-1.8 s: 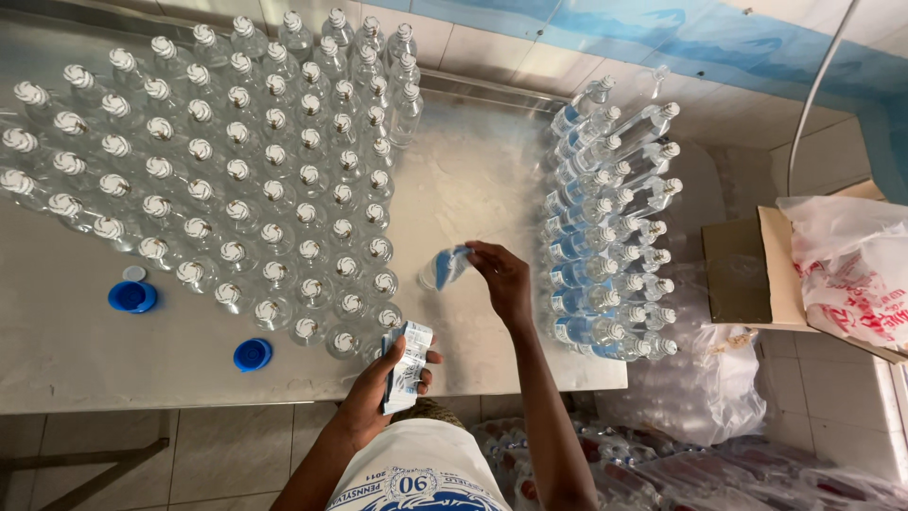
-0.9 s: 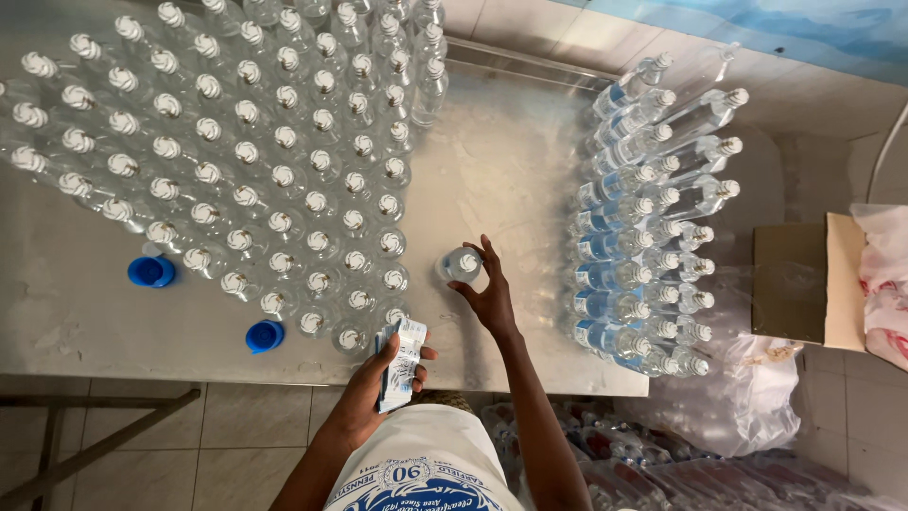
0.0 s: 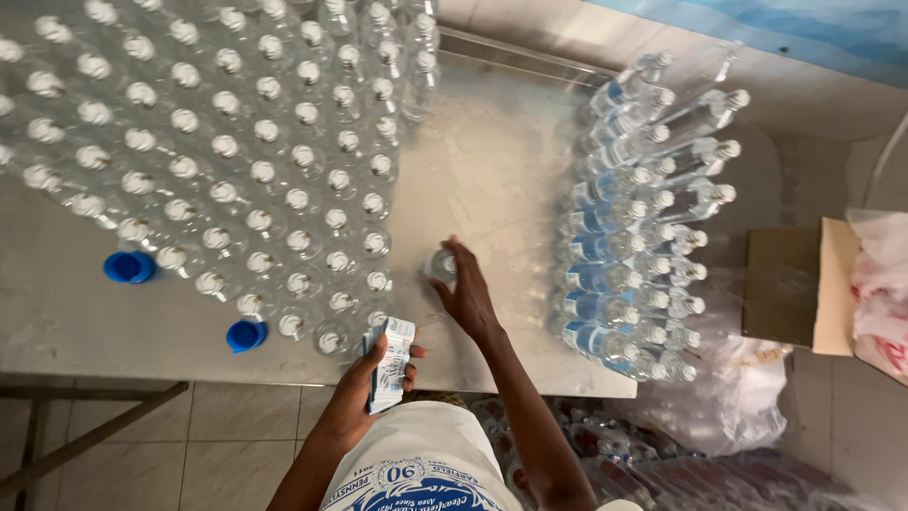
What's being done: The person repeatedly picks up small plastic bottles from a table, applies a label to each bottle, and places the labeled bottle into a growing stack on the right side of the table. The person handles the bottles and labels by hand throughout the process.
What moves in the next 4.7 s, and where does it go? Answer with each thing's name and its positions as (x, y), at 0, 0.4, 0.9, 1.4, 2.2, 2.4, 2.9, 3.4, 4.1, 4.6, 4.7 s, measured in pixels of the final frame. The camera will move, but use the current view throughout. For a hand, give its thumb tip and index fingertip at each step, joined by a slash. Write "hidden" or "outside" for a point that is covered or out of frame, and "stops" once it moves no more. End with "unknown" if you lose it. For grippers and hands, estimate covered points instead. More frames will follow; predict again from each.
stack of blue and white labels: (389, 365) (409, 356) (392, 359) (358, 378) (387, 404) (387, 416) (383, 426) (382, 400) (392, 382) (387, 388) (384, 387)
clear bottle with white cap: (443, 265) (544, 177) (602, 136) hidden hidden hidden hidden hidden hidden hidden hidden
clear bottle with white cap: (418, 85) (418, 85) (418, 85) (419, 96) (450, 286) stops
blue and white sleeve label: (437, 267) (532, 184) hidden hidden hidden hidden hidden hidden hidden hidden hidden
blue and white sleeve label: hidden hidden hidden hidden hidden hidden (397, 413) (448, 352) (456, 285) (446, 287) (445, 286)
left hand: (382, 338)/(415, 333) (403, 328)/(433, 326) (381, 332)/(412, 327) (339, 355)/(380, 336) (382, 378)/(427, 377) (390, 389)/(420, 398) (384, 398)/(422, 418) (382, 375)/(416, 364) (387, 357)/(417, 349) (382, 362)/(408, 355) (378, 362)/(406, 354)
right hand: (429, 283)/(444, 245) (540, 181)/(564, 145) (588, 140)/(593, 116) (405, 113)/(429, 78) (450, 322)/(482, 288) (412, 386)/(409, 359) (421, 396)/(432, 372) (462, 336)/(456, 319) (459, 316)/(475, 272) (445, 304)/(467, 265) (442, 303)/(463, 265)

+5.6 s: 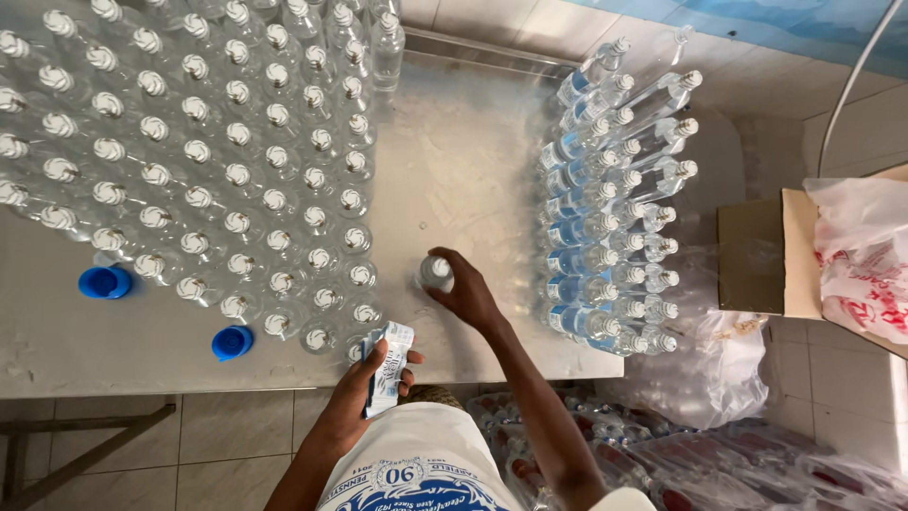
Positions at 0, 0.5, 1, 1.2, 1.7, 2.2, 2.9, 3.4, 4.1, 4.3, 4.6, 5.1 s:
stack of blue and white labels: (386, 368) (383, 357) (377, 352) (375, 357) (384, 354) (381, 386) (385, 391) (393, 363) (383, 366) (376, 371) stops
clear bottle with white cap: (434, 273) (552, 113) hidden hidden hidden hidden hidden hidden hidden hidden hidden hidden
clear bottle with white cap: (386, 53) (386, 53) (386, 53) (380, 52) (433, 246) (430, 268) stops
blue and white sleeve label: (427, 277) (541, 125) hidden hidden hidden hidden hidden hidden hidden hidden hidden hidden
blue and white sleeve label: hidden hidden hidden hidden hidden hidden (403, 366) (439, 264) (428, 269) stops
left hand: (383, 344)/(412, 339) (372, 331)/(397, 329) (363, 328)/(390, 321) (360, 334)/(389, 324) (372, 329)/(409, 325) (376, 360)/(415, 358) (379, 364)/(418, 365) (388, 339)/(418, 332) (375, 340)/(405, 333) (366, 346)/(395, 338) (360, 351)/(389, 342) (368, 349)/(395, 340)
right hand: (424, 289)/(432, 254) (537, 122)/(555, 88) (448, 96)/(461, 52) (366, 76)/(385, 35) (418, 261)/(446, 230) (424, 326)/(428, 304) (426, 341)/(421, 330) (459, 256)/(447, 246) (426, 283)/(446, 237) (418, 282)/(437, 246) (417, 284)/(430, 250) (412, 285)/(436, 244)

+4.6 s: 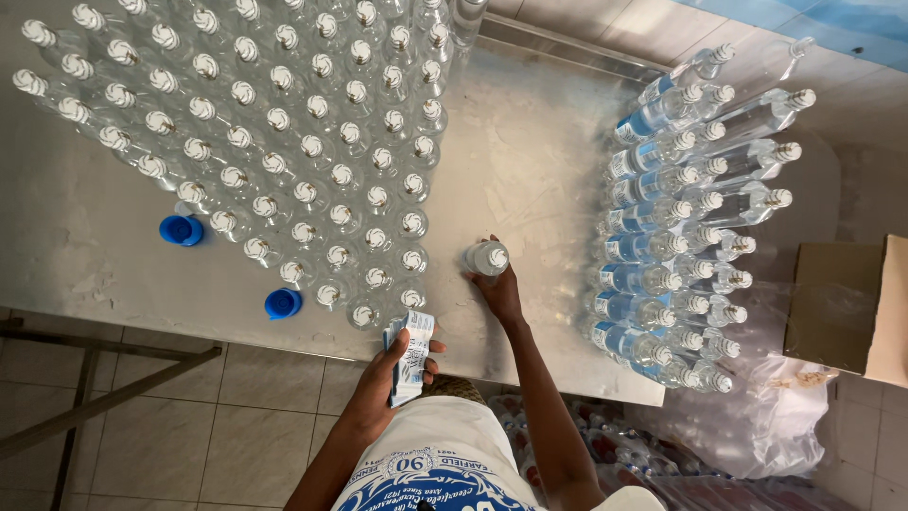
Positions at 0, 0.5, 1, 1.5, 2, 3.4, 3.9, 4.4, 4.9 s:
stack of blue and white labels: (410, 358) (417, 356) (413, 358) (423, 337) (434, 323) (434, 366) (419, 390) (418, 390) (420, 367)
clear bottle with white cap: (485, 258) (483, 260) (484, 258) (525, 203) (663, 73) hidden hidden hidden hidden
clear bottle with white cap: (467, 17) (467, 17) (467, 17) (467, 17) (467, 17) (489, 277) stops
blue and white sleeve label: (475, 260) (473, 262) (474, 260) (507, 211) (650, 81) hidden hidden hidden hidden
blue and white sleeve label: hidden hidden hidden hidden hidden hidden hidden (435, 378) (495, 281)
left hand: (404, 333)/(432, 328) (412, 332)/(438, 327) (408, 333)/(435, 329) (416, 312)/(444, 309) (425, 296)/(452, 297) (433, 337)/(468, 349) (427, 365)/(453, 376) (422, 363)/(452, 375) (422, 343)/(454, 343)
right hand: (465, 274)/(483, 242) (460, 274)/(489, 237) (456, 278)/(514, 233) (510, 214)/(543, 181) (649, 82)/(671, 49) (473, 289)/(506, 262) (449, 364)/(452, 342) (461, 360)/(468, 347) (516, 278)/(514, 267)

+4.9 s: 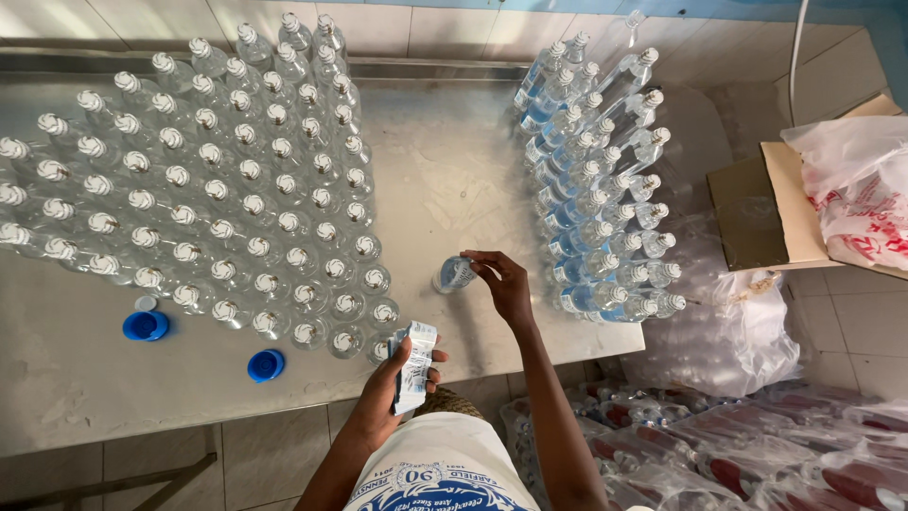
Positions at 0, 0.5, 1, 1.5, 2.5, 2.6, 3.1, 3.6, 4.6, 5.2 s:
stack of blue and white labels: (411, 368) (408, 367) (402, 373) (402, 375) (418, 374) (421, 374) (408, 374) (371, 391) (423, 374) (421, 387)
clear bottle with white cap: (453, 275) (453, 275) (453, 277) (452, 275) (552, 286) (560, 286) stops
blue and white sleeve label: (455, 271) (454, 271) (447, 279) (445, 279) (541, 289) (549, 287) stops
left hand: (406, 343)/(437, 338) (401, 341)/(431, 339) (395, 346)/(422, 343) (395, 350)/(424, 347) (415, 349)/(441, 347) (418, 349)/(444, 347) (400, 349)/(428, 346) (358, 368)/(390, 358) (418, 347)/(452, 353) (421, 359)/(449, 373)
right hand: (473, 264)/(468, 255) (452, 291)/(475, 254) (440, 293)/(467, 253) (438, 292)/(464, 256) (549, 294)/(562, 266) (558, 298)/(571, 271) (567, 298)/(577, 270) (439, 336)/(452, 299) (454, 320)/(482, 287) (449, 355)/(450, 338)

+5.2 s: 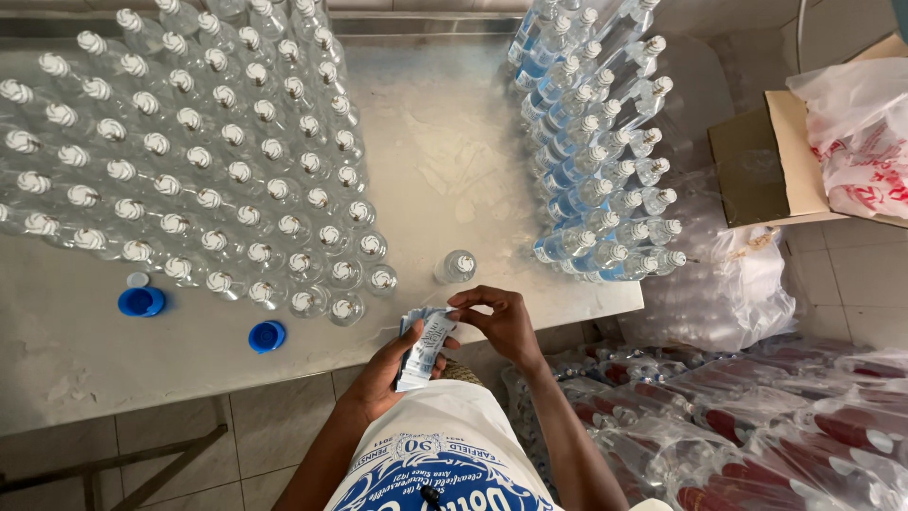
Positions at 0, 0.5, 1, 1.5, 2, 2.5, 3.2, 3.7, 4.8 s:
stack of blue and white labels: (423, 349) (413, 331) (405, 338) (397, 348) (388, 357) (389, 358) (405, 338) (410, 325) (378, 348)
clear bottle with white cap: (455, 268) (455, 268) (455, 268) (456, 268) (455, 267) (456, 267) (522, 228) (560, 222) hidden
blue and white sleeve label: (433, 335) (457, 268) (457, 266) (450, 270) (447, 270) (448, 271) (510, 236) (540, 227) hidden
left hand: (422, 321)/(451, 335) (411, 307)/(437, 306) (399, 313)/(426, 312) (392, 322)/(417, 321) (381, 334)/(409, 330) (383, 333)/(410, 330) (396, 316)/(421, 312) (400, 301)/(424, 298) (359, 328)/(397, 315)
right hand: (450, 317)/(450, 300) (472, 261)/(468, 249) (470, 289)/(482, 239) (448, 288)/(469, 236) (440, 286)/(461, 244) (440, 288)/(464, 243) (521, 230)/(520, 207) (564, 219)/(561, 202) (381, 303)/(392, 264)

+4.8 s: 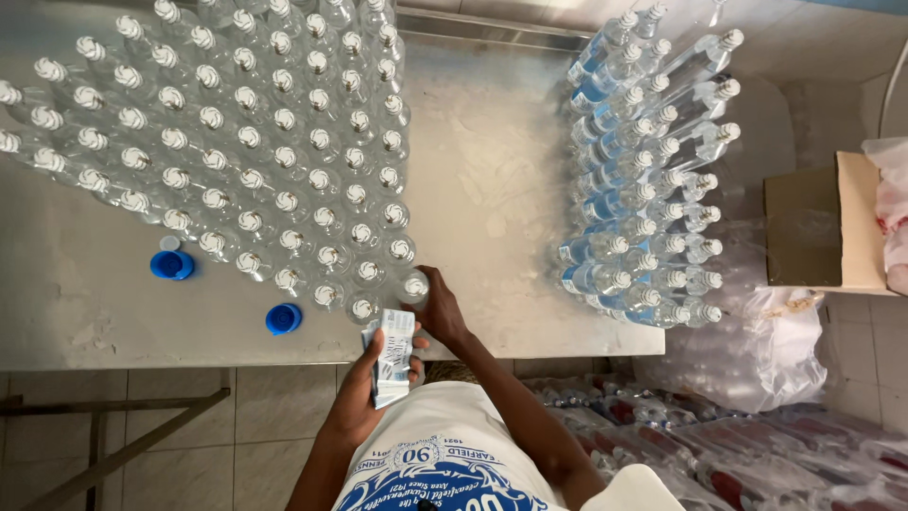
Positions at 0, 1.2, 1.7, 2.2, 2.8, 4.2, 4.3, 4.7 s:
stack of blue and white labels: (393, 356) (424, 372) (421, 347) (417, 348) (400, 351) (426, 332) (427, 329) (427, 322)
clear bottle with white cap: (411, 287) (465, 275) (465, 275) (465, 275) (463, 277) (482, 258) (515, 236) (596, 217)
blue and white sleeve label: hidden (436, 356) (465, 275) (468, 269) (456, 279) (474, 262) (506, 239) (574, 223)
left hand: (378, 334)/(417, 325) (424, 347)/(452, 353) (414, 323)/(446, 321) (411, 323)/(439, 322) (392, 326)/(422, 323) (419, 308)/(446, 305) (419, 306)/(446, 304) (418, 298)/(445, 296)
right hand: (401, 306)/(419, 269) (453, 336)/(450, 321) (484, 266)/(482, 257) (474, 297)/(499, 253) (447, 293)/(471, 257) (481, 266)/(477, 238) (514, 242)/(515, 220) (609, 225)/(593, 209)

